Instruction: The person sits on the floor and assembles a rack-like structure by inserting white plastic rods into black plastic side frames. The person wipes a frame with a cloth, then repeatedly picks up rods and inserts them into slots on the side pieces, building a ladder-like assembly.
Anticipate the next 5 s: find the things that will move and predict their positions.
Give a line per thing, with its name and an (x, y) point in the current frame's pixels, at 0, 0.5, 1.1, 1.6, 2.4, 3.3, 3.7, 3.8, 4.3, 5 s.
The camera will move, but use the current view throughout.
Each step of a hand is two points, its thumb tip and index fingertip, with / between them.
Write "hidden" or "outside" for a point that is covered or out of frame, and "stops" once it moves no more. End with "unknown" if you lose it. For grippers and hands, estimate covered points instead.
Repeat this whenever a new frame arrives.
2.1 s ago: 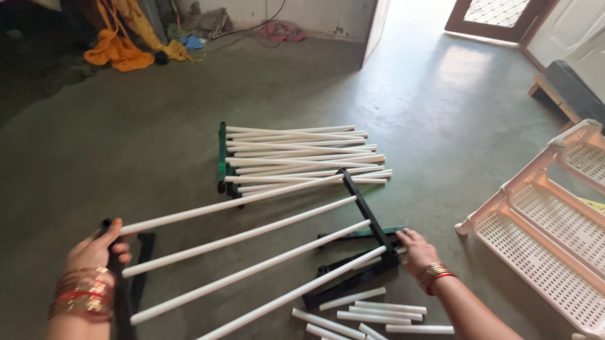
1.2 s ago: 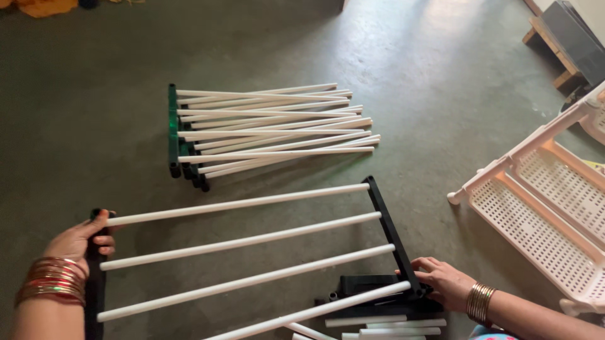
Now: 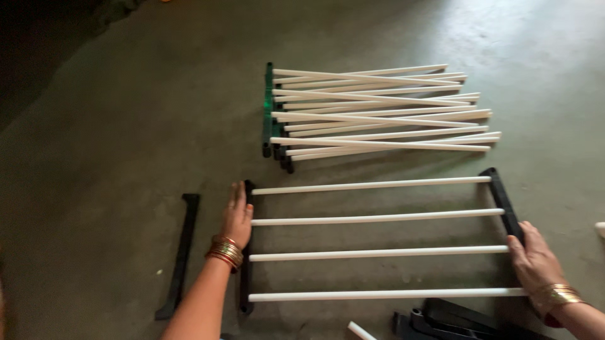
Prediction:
shelf panel with four white rods and two black ends: (378, 236) (384, 236) (387, 236) (392, 239) (384, 231) (379, 230) (375, 247) (367, 249) (373, 241) (367, 231)
left hand: (248, 205)/(240, 182) (258, 212)/(249, 189) (249, 224)/(245, 199) (249, 206)/(241, 195) (260, 203)/(260, 192) (256, 202)/(254, 188) (253, 208)/(250, 198) (251, 212)/(252, 205) (253, 223)/(260, 224) (256, 217)/(245, 204)
right hand: (511, 236)/(520, 221) (511, 237)/(522, 221) (512, 233)/(526, 223) (419, 211)/(419, 186) (279, 196)/(273, 189) (281, 199)/(267, 191) (376, 181)/(366, 159) (455, 176)/(453, 157) (523, 212)/(517, 210) (512, 217)/(521, 196)

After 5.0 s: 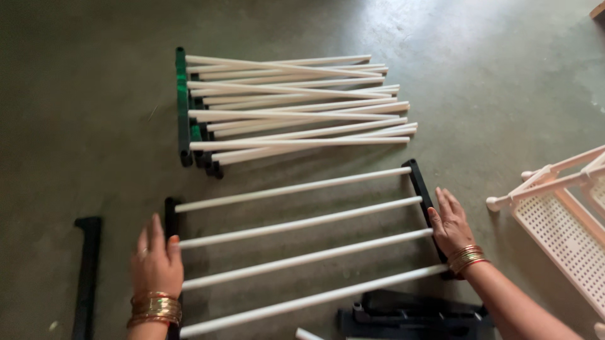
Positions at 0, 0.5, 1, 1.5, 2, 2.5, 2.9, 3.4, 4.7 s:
shelf panel with four white rods and two black ends: (304, 241) (304, 244) (314, 272) (327, 306) stops
short white plastic rod: (308, 335) (308, 335) (308, 335) (308, 335) outside (322, 339) outside (471, 254) (484, 276)
left hand: (176, 238)/(160, 223) (208, 270)/(176, 238) (205, 276)/(152, 271) (199, 276)/(154, 277) (237, 287)/(203, 270) (268, 311)/(239, 283) (270, 308)/(245, 278) (270, 314)/(256, 283) (271, 309)/(269, 289)
right hand: (430, 211)/(436, 191) (413, 230)/(426, 197) (400, 249)/(413, 212) (396, 249)/(410, 211) outside/(342, 334) outside/(336, 339) outside (486, 278)/(476, 259) (503, 274)/(495, 271)

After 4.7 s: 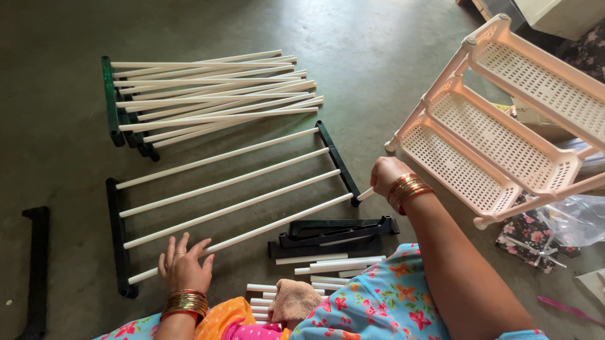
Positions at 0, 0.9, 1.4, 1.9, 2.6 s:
short white plastic rod: (369, 192) (358, 191) (337, 191) stops
left hand: (212, 257)/(208, 242) (201, 253)/(199, 244) (243, 264)/(241, 245) (290, 258)/(291, 257) (288, 270)/(286, 267)
right hand: (379, 185)/(374, 185) (360, 176)/(358, 179) (326, 178)/(339, 161) (338, 177)/(359, 155) (344, 172)/(354, 159)

